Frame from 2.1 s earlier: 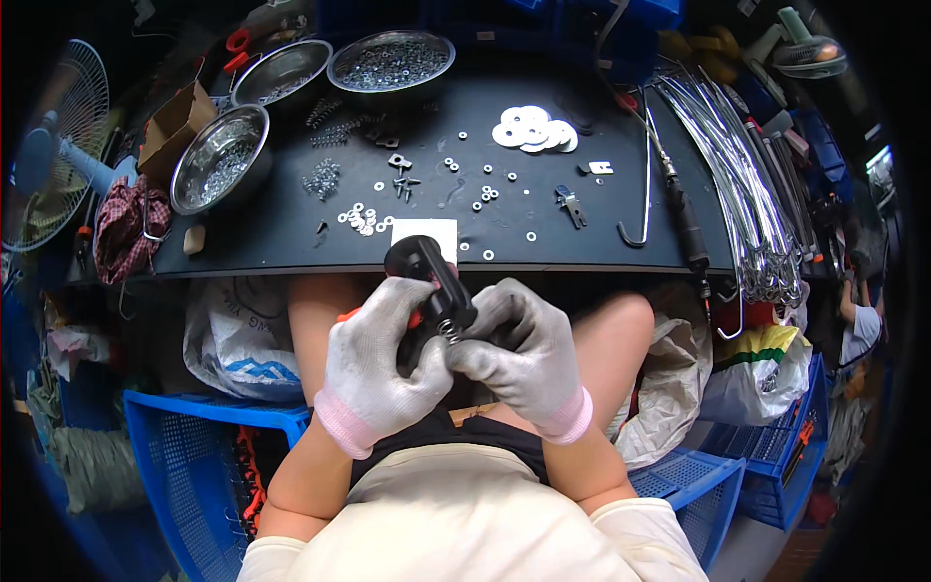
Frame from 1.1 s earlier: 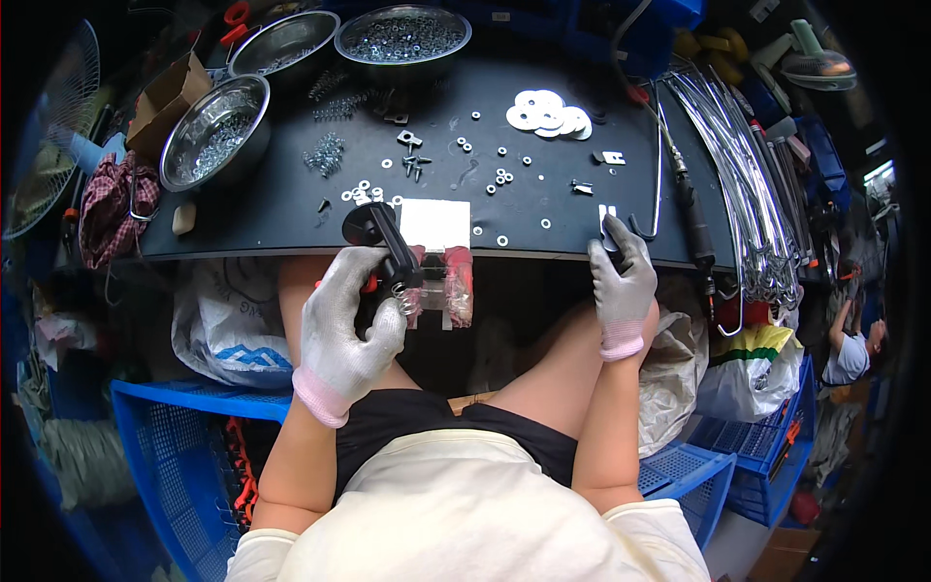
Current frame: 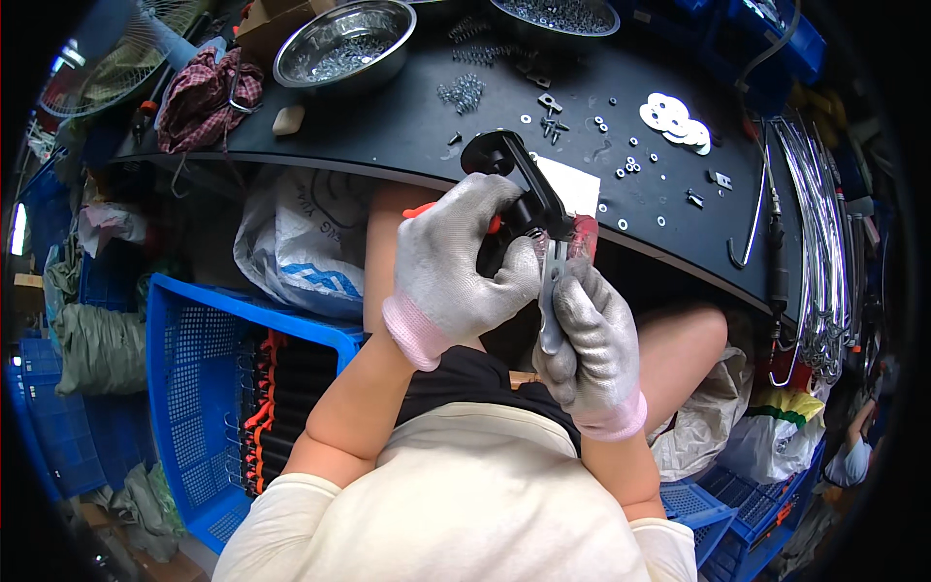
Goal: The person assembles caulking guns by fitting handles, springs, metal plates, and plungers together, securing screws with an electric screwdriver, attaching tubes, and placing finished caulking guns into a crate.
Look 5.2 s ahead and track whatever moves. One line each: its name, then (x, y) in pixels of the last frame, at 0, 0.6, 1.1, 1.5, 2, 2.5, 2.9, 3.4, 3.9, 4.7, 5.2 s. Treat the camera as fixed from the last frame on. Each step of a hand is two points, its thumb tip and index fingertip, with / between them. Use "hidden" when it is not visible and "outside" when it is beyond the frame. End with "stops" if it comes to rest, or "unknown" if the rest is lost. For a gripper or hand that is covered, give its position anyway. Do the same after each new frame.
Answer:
black caulking gun handle with orange trigger: (518, 189) (533, 193) (470, 239) (408, 243) (432, 202) (560, 208) (599, 237) (513, 233) (430, 234) (519, 89) (504, 115)
long metal release plate: (553, 288) (557, 269) (456, 287) (400, 289) (443, 236) (571, 282) (625, 324) (587, 298) (473, 282) (543, 138) (510, 161)
small metal drive plate with hole: (550, 103) (550, 103) (550, 103) (548, 104) (534, 137) hidden hidden hidden hidden hidden hidden
hooked steel plunger rod: hidden hidden hidden hidden hidden hidden hidden hidden hidden (696, 247) (620, 263)
left hand: (521, 244)/(521, 206) (536, 251)/(538, 219) (490, 351)/(481, 262) (422, 337)/(423, 263) (467, 268)/(444, 193) (546, 281)/(584, 208) (565, 311)/(608, 270) (511, 296)/(532, 242) (446, 294)/(429, 210) (562, 174)/(515, 85) (539, 188)/(504, 110)
right hand: (568, 275)/(546, 295) (573, 245)/(559, 257) (532, 207)/(528, 217) (554, 101)/(563, 94) (557, 114)/(540, 111) (603, 272)/(616, 268) (632, 291)/(637, 284) (794, 281)/(811, 277) (829, 272)/(837, 276) (712, 388)/(735, 336) (681, 396)/(685, 344)

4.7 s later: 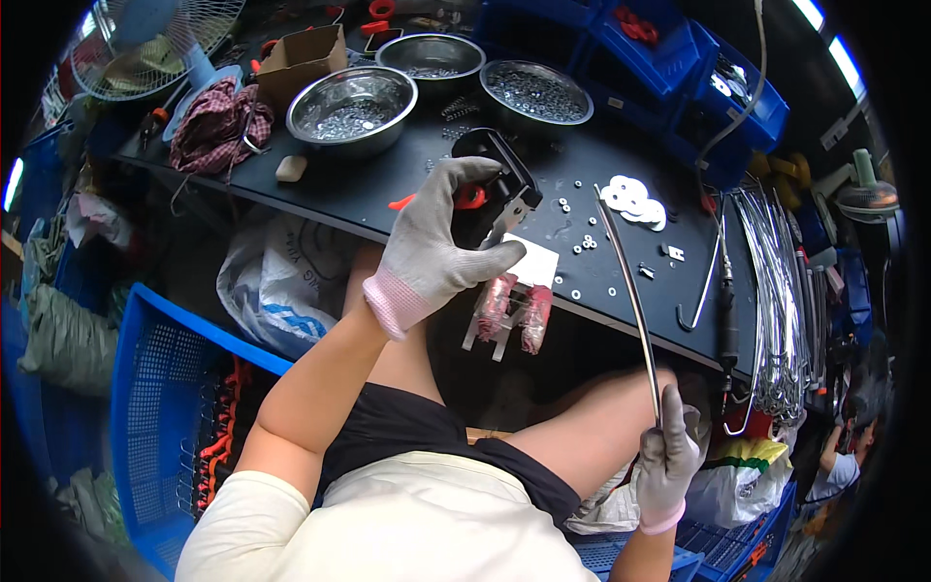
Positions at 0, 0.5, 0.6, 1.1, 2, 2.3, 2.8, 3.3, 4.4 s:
black caulking gun handle with orange trigger: (492, 178) (477, 199) (485, 200) (577, 316) (528, 270) (474, 211) (475, 194) (468, 199) (503, 246)
long metal release plate: (505, 223) (482, 237) (486, 245) (590, 337) (535, 291) (482, 268) (485, 259) (475, 249) (505, 289)
hooked steel plunger rod: (639, 313) (569, 329) (653, 318) (667, 288) (737, 300) (595, 358) (587, 358) (538, 351) (541, 343)
left hand: (519, 251)/(489, 173) (499, 262)/(477, 193) (516, 265)/(490, 196) (612, 387)/(586, 300) (561, 346)/(531, 260) (509, 328)/(472, 191) (480, 306)/(477, 184) (470, 268)/(474, 195) (499, 295)/(508, 239)
right hand: (657, 435)/(675, 387) (627, 445)/(627, 396) (633, 436)/(647, 386) (585, 346)/(618, 281) (681, 384)/(720, 319) (637, 461)/(646, 423) (632, 462)/(628, 415) (563, 437)/(560, 392) (544, 406)/(552, 357)

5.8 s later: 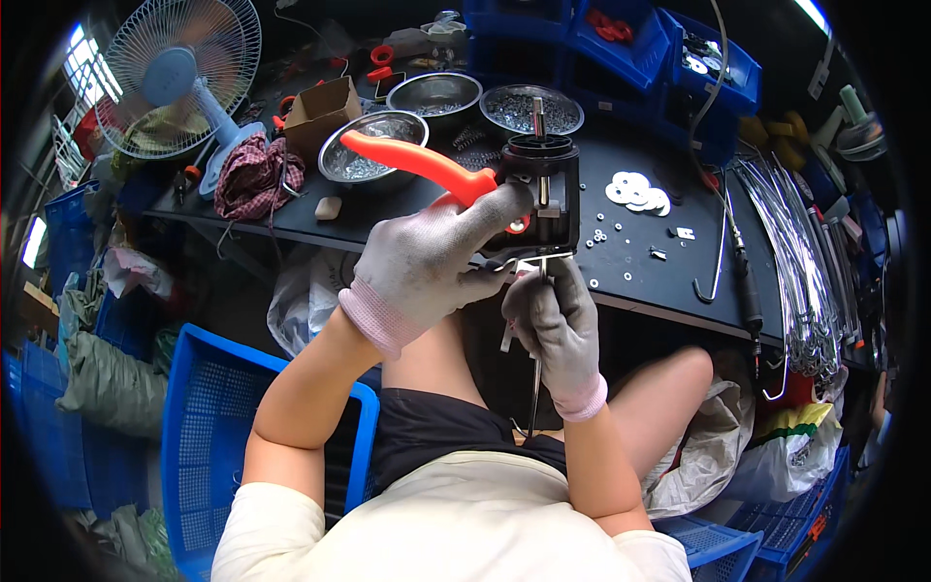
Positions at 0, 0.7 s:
black caulking gun handle with orange trigger: (532, 196) (522, 221)
long metal release plate: (524, 260) (522, 283)
small metal drive plate with hole: (548, 212) (541, 240)
hooked steel plunger rod: (544, 271) (537, 228)
left hand: (488, 269)/(517, 189) (485, 286)/(511, 218)

